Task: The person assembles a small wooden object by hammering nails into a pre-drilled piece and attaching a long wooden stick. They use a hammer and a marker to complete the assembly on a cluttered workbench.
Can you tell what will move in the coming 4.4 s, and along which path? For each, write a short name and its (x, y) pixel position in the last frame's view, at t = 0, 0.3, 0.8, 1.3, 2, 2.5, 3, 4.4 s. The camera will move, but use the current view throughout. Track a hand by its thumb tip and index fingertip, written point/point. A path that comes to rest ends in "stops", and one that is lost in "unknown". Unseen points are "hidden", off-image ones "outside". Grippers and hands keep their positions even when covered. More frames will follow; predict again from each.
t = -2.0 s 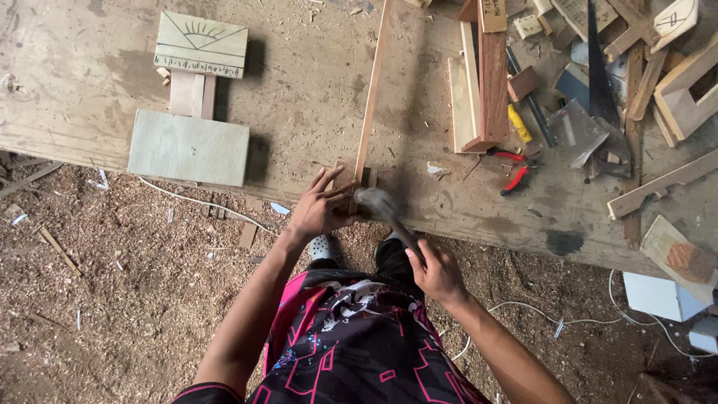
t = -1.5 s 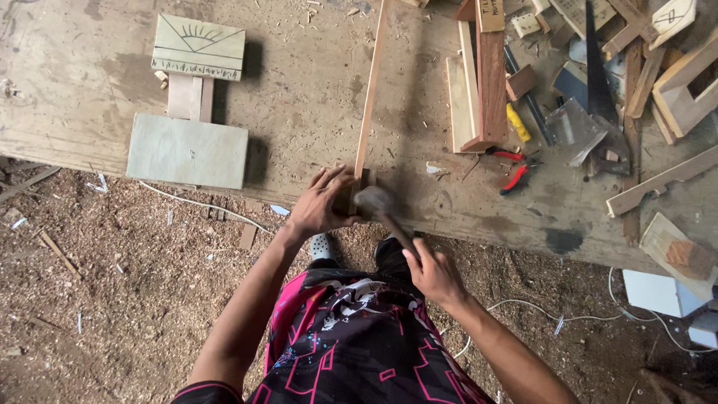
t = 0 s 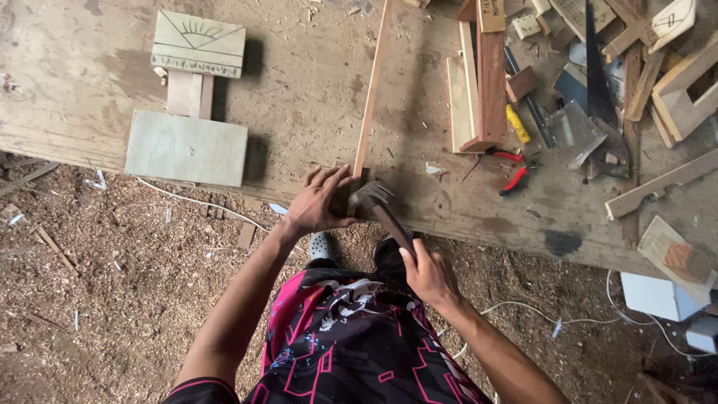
claw hammer with wooden handle: (387, 220) (437, 224) (433, 225) (424, 235) (388, 230) (426, 225) (387, 220) (496, 209)
left hand: (354, 227)/(351, 174) (356, 227)/(352, 174) (356, 226)/(354, 174) (354, 229)/(353, 174) (356, 228)/(351, 172) (354, 226)/(352, 174) (353, 222)/(353, 170) (395, 143)/(393, 145)
right hand: (405, 251)/(410, 253) (428, 252)/(433, 253) (426, 254)/(434, 250) (421, 258)/(426, 253) (404, 256)/(409, 258) (421, 254)/(427, 249) (402, 247)/(409, 248) (501, 232)/(504, 238)

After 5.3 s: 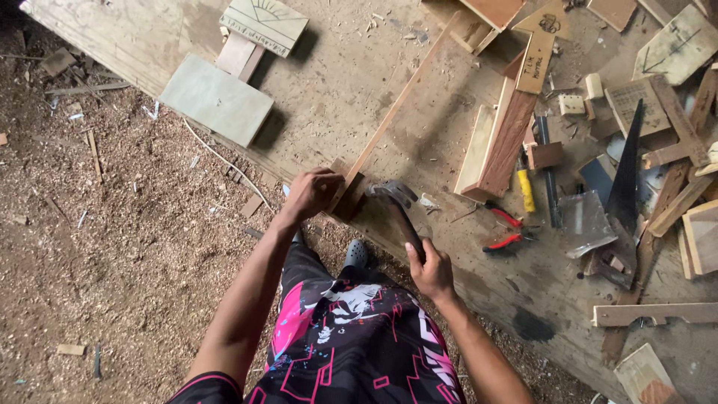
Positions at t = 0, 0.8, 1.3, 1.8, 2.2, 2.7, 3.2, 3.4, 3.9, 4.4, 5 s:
claw hammer with wooden handle: (405, 220) (379, 201) (372, 199) (377, 194) (376, 200) (373, 199) (371, 204) (405, 181) (385, 190) (362, 200) (430, 221)
left hand: (336, 187)/(344, 179) (337, 190)/(342, 177) (337, 191)/(342, 180) (337, 212)/(325, 191) (290, 214)/(284, 205) (304, 200)/(299, 185) (302, 198)/(301, 188) (301, 200)/(299, 191) (299, 202)/(298, 191) (298, 199)/(298, 189) (329, 194)/(329, 182)
right hand: (408, 245)/(415, 247) (389, 225)/(397, 225) (384, 224)/(392, 223) (392, 222)/(399, 219) (387, 228)/(394, 229) (382, 227)/(391, 226) (386, 225)/(395, 224) (404, 216)/(410, 217) (392, 222)/(399, 225) (380, 230)/(390, 227) (433, 247)/(442, 245)

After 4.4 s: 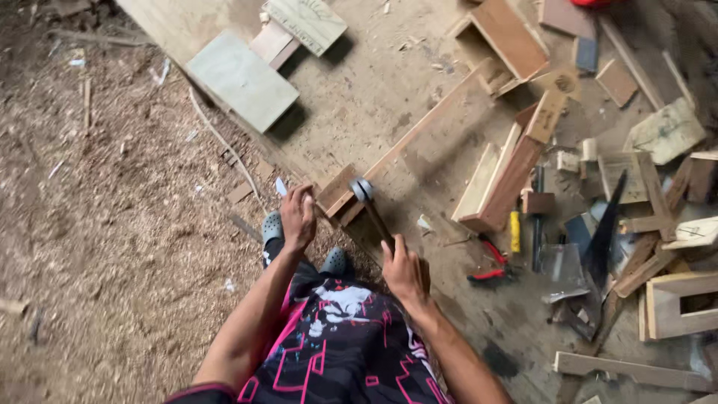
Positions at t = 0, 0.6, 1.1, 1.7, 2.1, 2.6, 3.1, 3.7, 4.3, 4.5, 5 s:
claw hammer with wooden handle: (375, 215) (425, 249) (439, 251) (445, 255) (444, 254) (439, 266) (440, 266) (447, 275) (435, 265) (425, 256) (411, 233)
left hand: (310, 200)/(310, 191) (345, 203)/(346, 192) (453, 284)/(454, 277) (442, 284)/(452, 280) (469, 298)/(461, 297) (521, 270)/(516, 267) (536, 293)/(533, 288) (390, 224)/(390, 217) (352, 204)/(355, 201) stops
right hand: (387, 248)/(395, 247) (424, 275)/(432, 275) (437, 277)/(445, 278) (444, 286)/(453, 279) (439, 291)/(451, 285) (443, 304)/(443, 299) (443, 309)/(446, 298) (447, 299)/(455, 298) (429, 281)/(427, 285) (417, 279)/(419, 286) (405, 259)/(416, 260)

